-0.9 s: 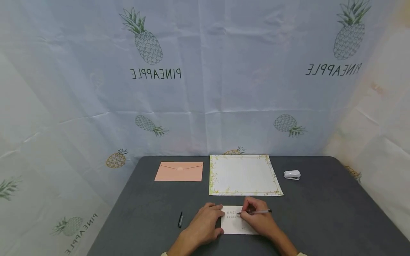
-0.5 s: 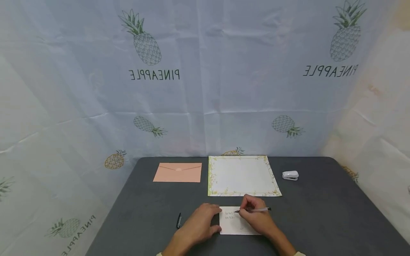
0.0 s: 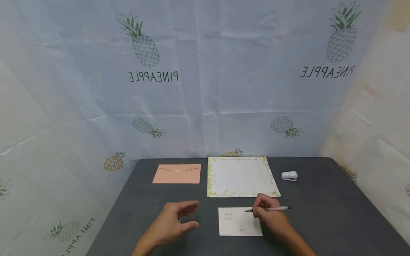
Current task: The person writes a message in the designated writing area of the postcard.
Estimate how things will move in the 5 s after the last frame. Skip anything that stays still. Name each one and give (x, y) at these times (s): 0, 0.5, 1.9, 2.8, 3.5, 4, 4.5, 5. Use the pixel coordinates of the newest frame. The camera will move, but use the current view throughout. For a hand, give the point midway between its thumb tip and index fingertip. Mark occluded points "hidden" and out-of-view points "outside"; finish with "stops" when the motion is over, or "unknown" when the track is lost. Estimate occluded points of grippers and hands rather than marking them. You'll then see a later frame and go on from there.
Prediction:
clear ballpoint pen with black grip: (268, 209) (282, 212) (266, 214) (258, 219) (251, 222) (248, 226) (247, 229) (243, 227)
black pen cap: (178, 222) (178, 222) (185, 215) (224, 220) (228, 222) (226, 225) (227, 229) (223, 224)
left hand: (198, 217) (165, 221) (188, 223) (227, 227) (232, 228) (230, 231) (229, 234) (224, 228)
right hand: (255, 213) (268, 217) (254, 219) (245, 223) (240, 225) (237, 229) (235, 234) (241, 228)

